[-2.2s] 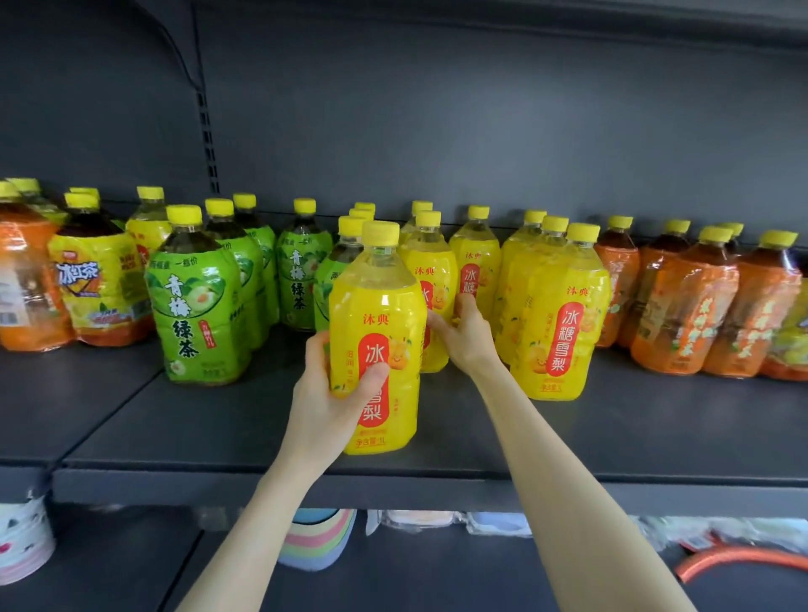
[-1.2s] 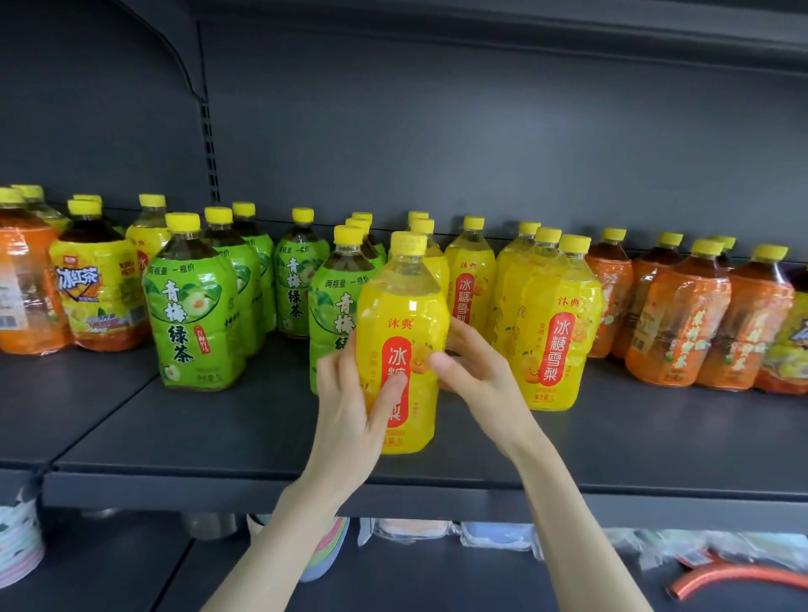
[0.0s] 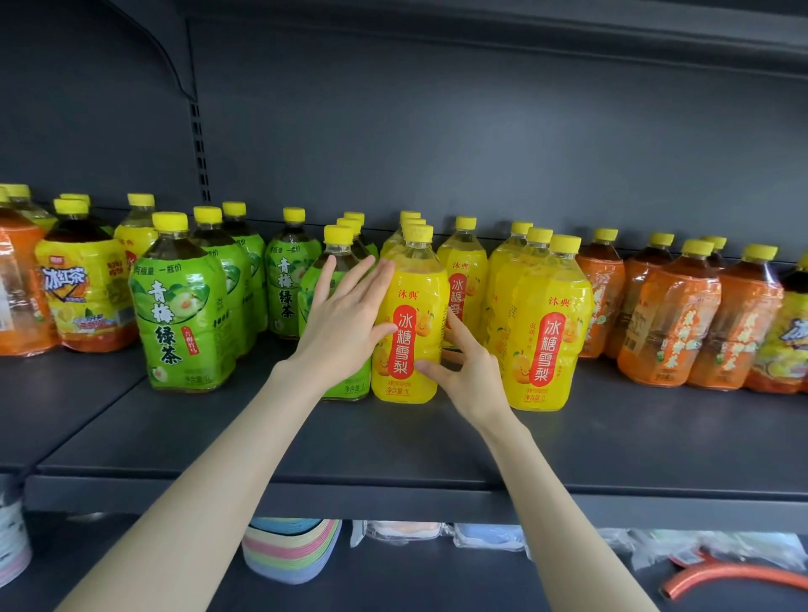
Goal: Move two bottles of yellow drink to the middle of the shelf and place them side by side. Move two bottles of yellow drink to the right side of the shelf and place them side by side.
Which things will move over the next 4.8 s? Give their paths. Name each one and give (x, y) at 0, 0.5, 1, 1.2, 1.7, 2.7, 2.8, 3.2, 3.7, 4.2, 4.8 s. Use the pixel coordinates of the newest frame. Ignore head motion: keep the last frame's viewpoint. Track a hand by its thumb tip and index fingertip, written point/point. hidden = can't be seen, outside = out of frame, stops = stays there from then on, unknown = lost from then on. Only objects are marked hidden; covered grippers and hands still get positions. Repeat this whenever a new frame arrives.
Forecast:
yellow-label iced tea bottle: hidden hidden outside outside outside outside outside outside outside outside (88, 421)
yellow-label iced tea bottle: (85, 280) (85, 280) (85, 280) (85, 280) (85, 280) (85, 280) (85, 278) (136, 285) outside outside (346, 493)
left hand: (398, 323)/(389, 254) (390, 323)/(379, 290) (72, 335)/(97, 326) outside outside outside outside outside outside outside outside/(88, 360)
right hand: (416, 358)/(445, 305) (426, 359)/(441, 324) (216, 328)/(228, 321) (12, 360)/(37, 355) outside outside outside/(19, 249) (30, 265)/(101, 271) outside outside (91, 514)/(263, 459)

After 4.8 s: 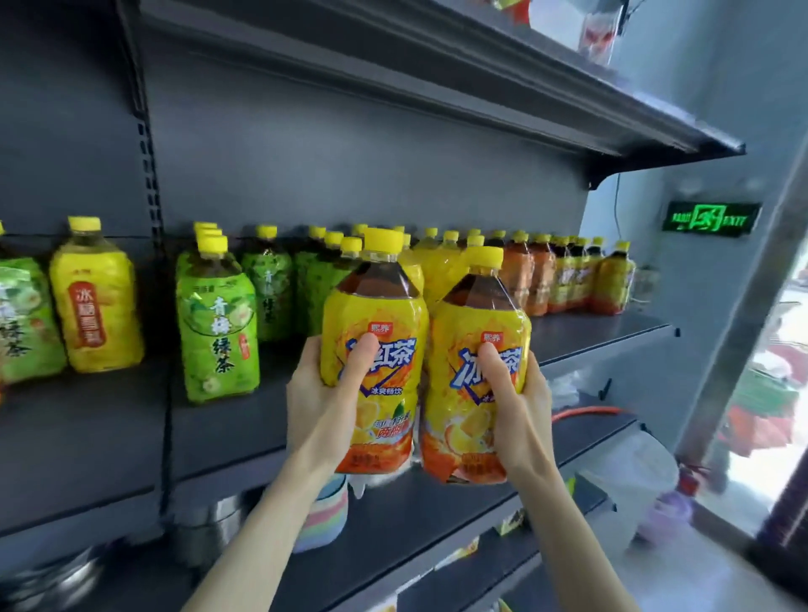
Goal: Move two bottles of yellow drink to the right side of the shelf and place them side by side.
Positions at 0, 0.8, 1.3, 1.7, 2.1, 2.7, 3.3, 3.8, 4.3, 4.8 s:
yellow-label iced tea bottle: (375, 357) (522, 293) (628, 296) (624, 291) (623, 287) (614, 287) (608, 287) (600, 284) (587, 282) (578, 281)
yellow-label iced tea bottle: (476, 370) (568, 312) (661, 308) (639, 294) (625, 288) (610, 285) (590, 281) stops
left hand: (372, 335)/(361, 324) (530, 281)/(512, 270) (639, 282)/(621, 278) (636, 280)/(611, 275) (635, 279)/(611, 277) (622, 282)/(604, 279) (618, 281)/(598, 277) (618, 285)/(583, 280) (598, 283)/(575, 275) (593, 296)/(565, 280)
right hand: (482, 351)/(476, 344) (582, 291)/(573, 296) (681, 289)/(668, 295) (656, 280)/(645, 282) (648, 278)/(636, 273) (632, 291)/(627, 285) (610, 290)/(609, 280) stops

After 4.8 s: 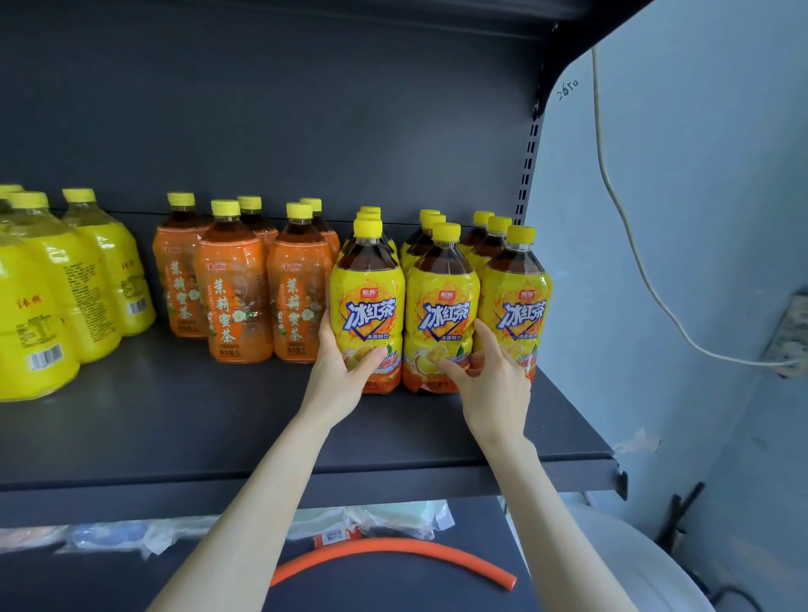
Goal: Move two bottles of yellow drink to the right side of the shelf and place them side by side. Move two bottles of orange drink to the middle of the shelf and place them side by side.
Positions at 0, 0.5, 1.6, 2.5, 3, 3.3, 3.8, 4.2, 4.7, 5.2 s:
left hand: (384, 347)/(336, 303) (409, 347)/(324, 296) (282, 346)/(278, 329) outside outside outside outside outside outside outside
right hand: (442, 350)/(482, 312) (457, 359)/(522, 299) (393, 341)/(398, 331) outside outside outside outside outside outside outside

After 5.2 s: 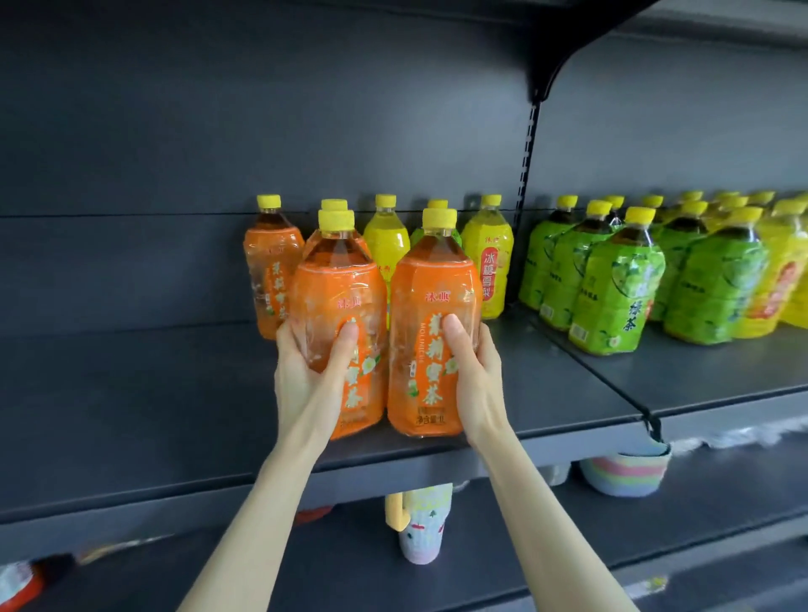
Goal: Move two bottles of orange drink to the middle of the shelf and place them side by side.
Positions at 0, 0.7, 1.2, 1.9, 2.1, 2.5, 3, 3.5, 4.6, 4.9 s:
orange jasmine tea bottle: (338, 328) outside outside outside outside outside outside outside outside outside
orange jasmine tea bottle: (433, 328) outside outside outside outside outside outside outside outside outside
left hand: (357, 325)/(315, 304) outside outside outside outside outside outside outside outside outside
right hand: (440, 319)/(443, 311) outside outside outside outside outside outside outside outside outside

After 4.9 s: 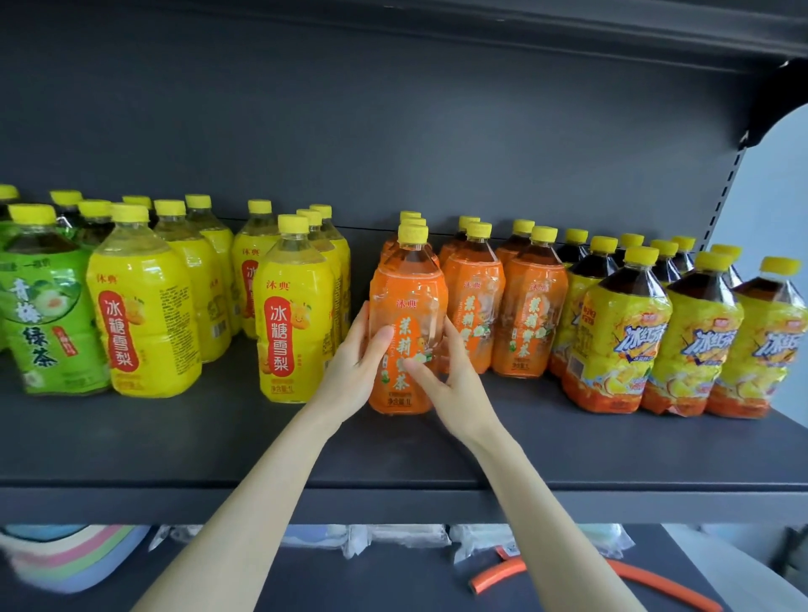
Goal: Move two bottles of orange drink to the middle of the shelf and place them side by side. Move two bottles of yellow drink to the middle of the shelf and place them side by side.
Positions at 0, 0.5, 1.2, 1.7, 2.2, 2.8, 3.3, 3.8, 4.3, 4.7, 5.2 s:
left hand: (394, 324)/(380, 292) (393, 320)/(384, 292) (394, 320)/(387, 295) (346, 351)/(340, 339) outside outside outside outside outside outside outside
right hand: (404, 358)/(438, 314) (406, 366)/(445, 313) (407, 374)/(447, 313) (418, 343)/(417, 310) outside outside outside outside outside outside outside

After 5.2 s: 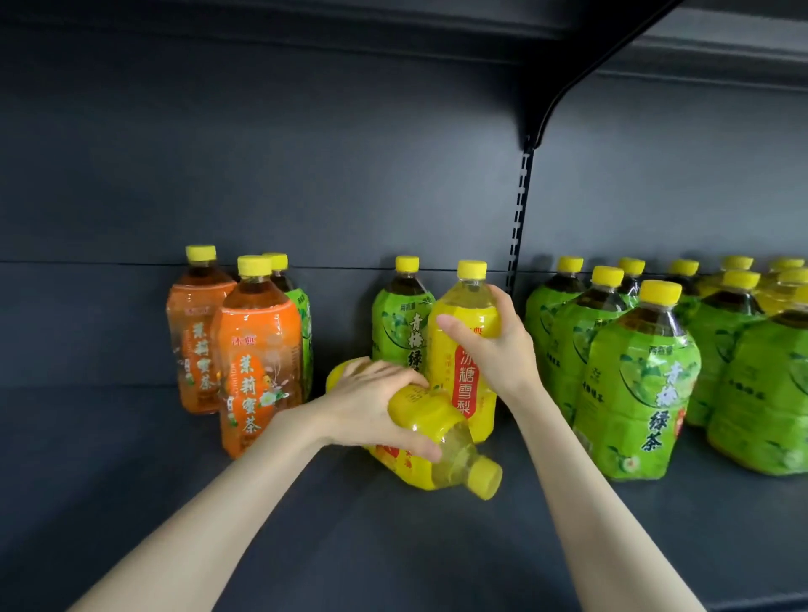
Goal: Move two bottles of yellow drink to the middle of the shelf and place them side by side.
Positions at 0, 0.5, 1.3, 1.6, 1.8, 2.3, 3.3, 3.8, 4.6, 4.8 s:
yellow pear drink bottle: (407, 427) (402, 411) (386, 435) (587, 485) outside outside outside outside outside outside
yellow pear drink bottle: (465, 356) (484, 375) (516, 447) outside outside outside outside outside outside outside
left hand: (438, 454)/(432, 384) (430, 460)/(407, 366) (416, 424)/(378, 382) (695, 501)/(582, 408) outside outside outside outside outside outside
right hand: (435, 313)/(476, 281) (469, 332)/(487, 312) (521, 391)/(520, 372) outside outside unknown

